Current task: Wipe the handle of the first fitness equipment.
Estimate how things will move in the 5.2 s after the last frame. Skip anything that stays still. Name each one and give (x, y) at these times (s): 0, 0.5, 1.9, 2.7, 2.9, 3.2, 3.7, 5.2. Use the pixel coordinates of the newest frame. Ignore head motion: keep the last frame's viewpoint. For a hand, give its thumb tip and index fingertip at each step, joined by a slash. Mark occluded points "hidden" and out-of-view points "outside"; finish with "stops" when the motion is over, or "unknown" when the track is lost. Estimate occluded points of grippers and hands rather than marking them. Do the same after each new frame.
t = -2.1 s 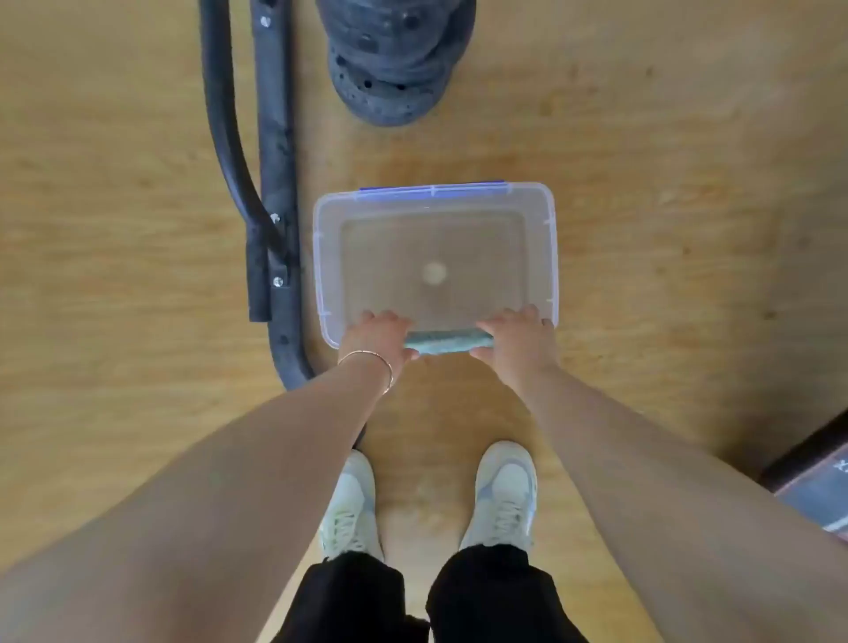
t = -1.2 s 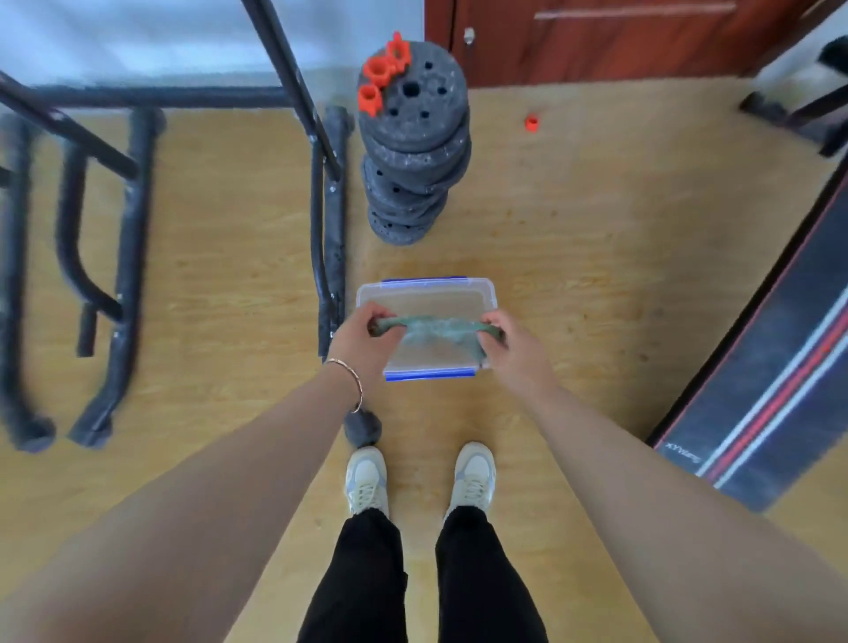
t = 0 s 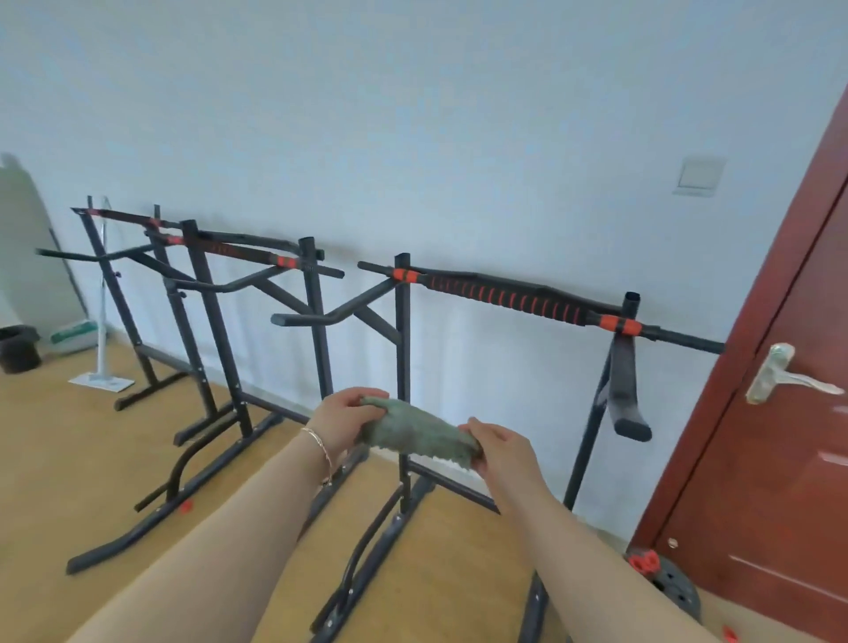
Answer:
green rag: (419, 432) (411, 348) (646, 292) (694, 353) (692, 356) (681, 337) (672, 352) (656, 349)
left hand: (379, 411)/(388, 398) (382, 324)/(385, 310) (617, 287)/(622, 283) (723, 337)/(725, 317) (718, 337)/(721, 319) (662, 312)/(656, 311) (641, 333)/(639, 329) (607, 323)/(638, 316)
right hand: (466, 422)/(453, 430) (456, 357)/(448, 345) (691, 269)/(686, 255) (696, 379)/(705, 383) (687, 373)/(698, 381) (677, 333)/(700, 322) (657, 339)/(684, 344) (637, 318)/(652, 343)

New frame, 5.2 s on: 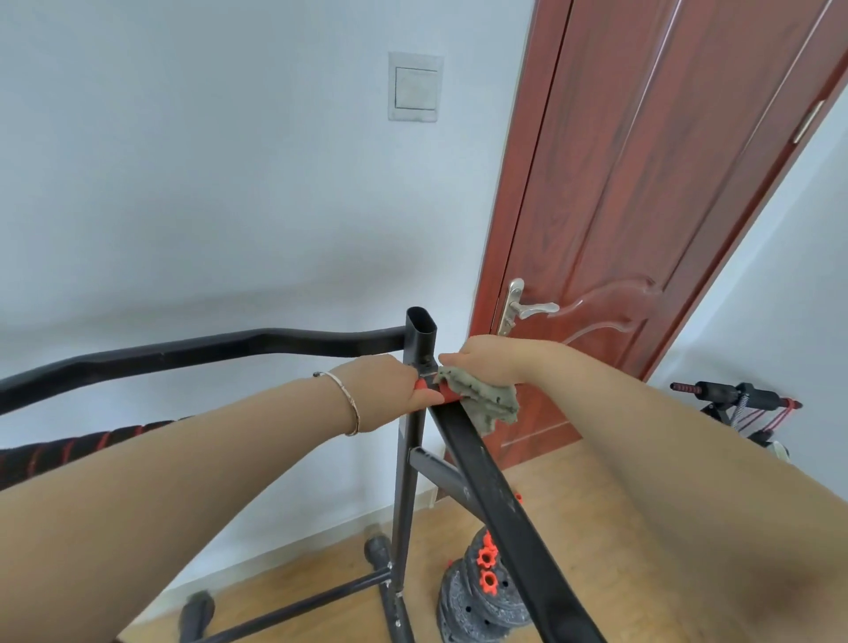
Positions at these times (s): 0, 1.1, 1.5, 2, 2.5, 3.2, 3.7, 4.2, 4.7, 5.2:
green rag: (482, 396) (434, 387) (429, 370) (442, 373) (445, 352) (459, 380) (393, 361) (382, 387) (358, 400) (347, 404)
left hand: (406, 386)/(441, 353) (387, 396)/(354, 392) (384, 390)/(351, 390) (381, 389)/(347, 393) (387, 392)/(357, 384) (436, 364)/(423, 375) (342, 337)/(349, 340) (366, 357)/(354, 376) (349, 364)/(335, 387) (358, 372)/(344, 383)
right hand: (437, 354)/(470, 384) (390, 357)/(422, 383) (416, 387)/(434, 352) (421, 384)/(449, 354) (414, 336)/(448, 346) (468, 381)/(469, 363) (417, 347)/(409, 350) (394, 401)/(378, 359) (379, 382)/(370, 375) (361, 398)/(364, 390)

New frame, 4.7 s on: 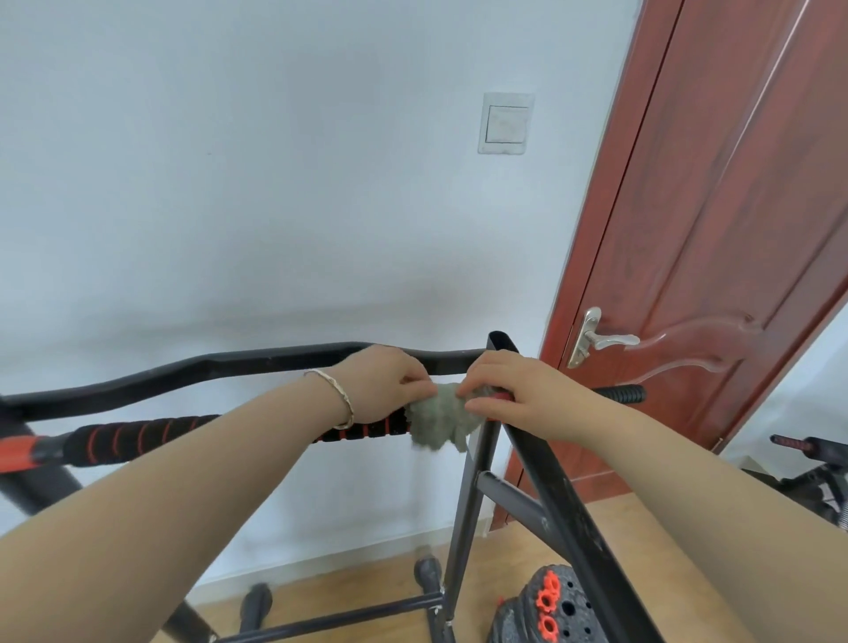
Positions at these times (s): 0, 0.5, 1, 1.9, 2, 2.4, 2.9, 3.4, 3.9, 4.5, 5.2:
green rag: (443, 416) (431, 420) (440, 370) (426, 388) (423, 379) (419, 383) (439, 412) (429, 421) (414, 417) (397, 420) (384, 418)
left hand: (435, 381)/(420, 401) (443, 389)/(428, 399) (424, 333)/(417, 334) (422, 349)/(447, 326) (418, 341)/(442, 315) (410, 320)/(426, 300) (453, 443)/(430, 407) (427, 408)/(454, 389) (453, 423)/(426, 413) (436, 390)/(404, 418) (404, 443)/(383, 416)
right hand: (465, 401)/(455, 394) (446, 415)/(449, 407) (477, 379)/(464, 365) (442, 406)/(462, 388) (435, 407)/(445, 392) (442, 419)/(441, 422) (474, 415)/(475, 407) (470, 406)/(481, 404) (469, 401)/(480, 406) (468, 407)/(472, 407) (429, 369)/(448, 397)

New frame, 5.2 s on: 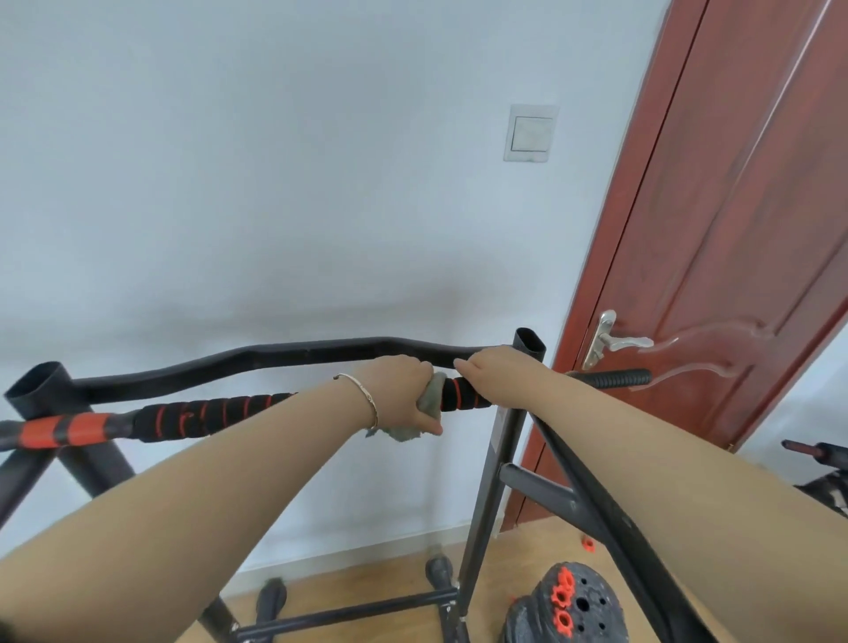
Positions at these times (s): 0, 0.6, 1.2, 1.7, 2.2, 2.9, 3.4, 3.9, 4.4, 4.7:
green rag: (421, 406) (403, 416) (400, 422) (420, 418) (394, 418) (374, 384) (358, 421) (349, 422) (387, 429) (409, 406)
black and red barbell bar: (318, 406) (319, 411) (324, 419) (322, 419) (306, 429) (306, 429) (306, 429) (306, 429) (306, 429) (331, 413)
left hand: (440, 429)/(420, 404) (440, 430)/(416, 429) (446, 420)/(409, 436) (418, 400)/(424, 385) (375, 367)/(337, 398) (336, 354)/(333, 355) (297, 391)/(312, 371) (306, 383)/(298, 383) (400, 387)/(387, 360) (418, 424)/(388, 395)
right hand: (461, 361)/(478, 388) (468, 375)/(480, 386) (483, 408)/(480, 398) (481, 389)/(473, 375) (411, 399)/(421, 397) (421, 357)/(417, 335) (419, 374)/(406, 359) (400, 336)/(388, 343) (419, 350)/(425, 357) (437, 365)/(466, 404)

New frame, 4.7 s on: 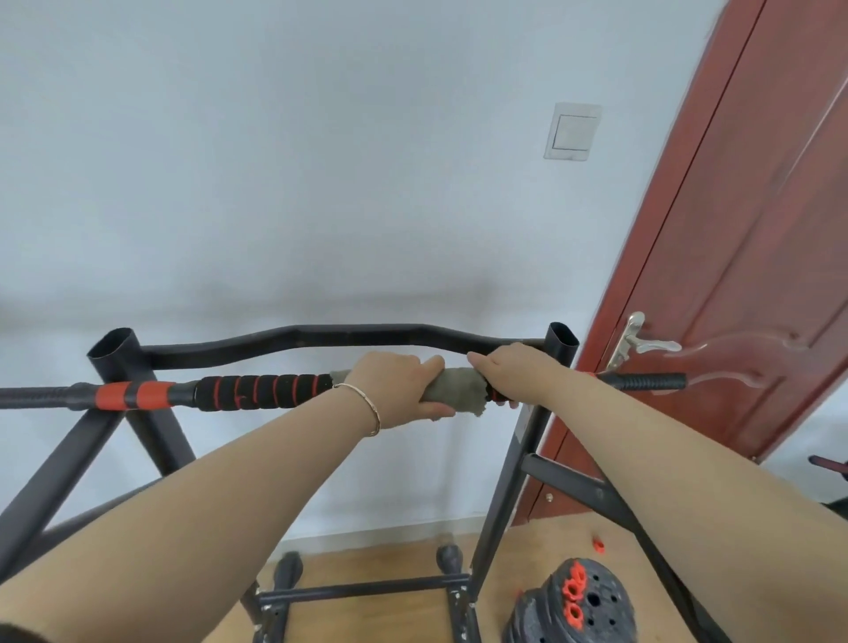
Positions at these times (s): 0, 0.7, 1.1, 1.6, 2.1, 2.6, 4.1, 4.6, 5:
green rag: (444, 390) (400, 392) (412, 397) (413, 407) (412, 404) (403, 406) (378, 410) (374, 418) (380, 412)
left hand: (452, 407)/(423, 379) (405, 380)/(386, 385) (439, 396)/(408, 388) (421, 370)/(409, 394) (407, 417)/(398, 397) (396, 409)/(388, 394) (378, 389)/(366, 387) (375, 379)/(358, 388) (376, 424)/(366, 400)
right hand: (471, 353)/(497, 393) (496, 375)/(473, 344) (468, 359)/(482, 391) (459, 361)/(473, 400) (458, 370)/(474, 409) (459, 363)/(473, 391) (455, 396)/(457, 394) (460, 406)/(463, 403) (462, 396)/(460, 400)

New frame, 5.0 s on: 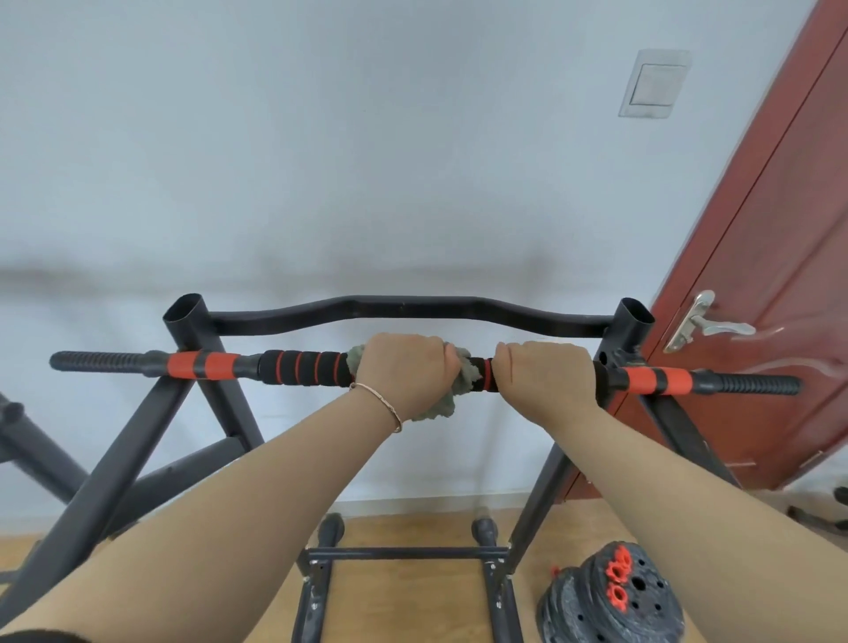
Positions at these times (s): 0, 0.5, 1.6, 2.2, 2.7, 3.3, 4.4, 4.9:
green rag: (440, 386) (428, 381) (390, 356) (397, 392) (412, 397) (394, 397) (384, 412) (391, 401)
left hand: (436, 397)/(426, 373) (430, 377)/(422, 367) (379, 315)/(373, 299) (439, 351)/(426, 368) (403, 356)/(402, 358) (406, 349)/(394, 350) (419, 359)/(391, 380) (434, 355)/(392, 389)
right hand: (525, 373)/(525, 377) (496, 353)/(504, 364) (460, 319)/(452, 319) (479, 338)/(499, 368) (508, 378)/(515, 380) (491, 362)/(502, 370) (465, 351)/(500, 382) (480, 360)/(514, 389)

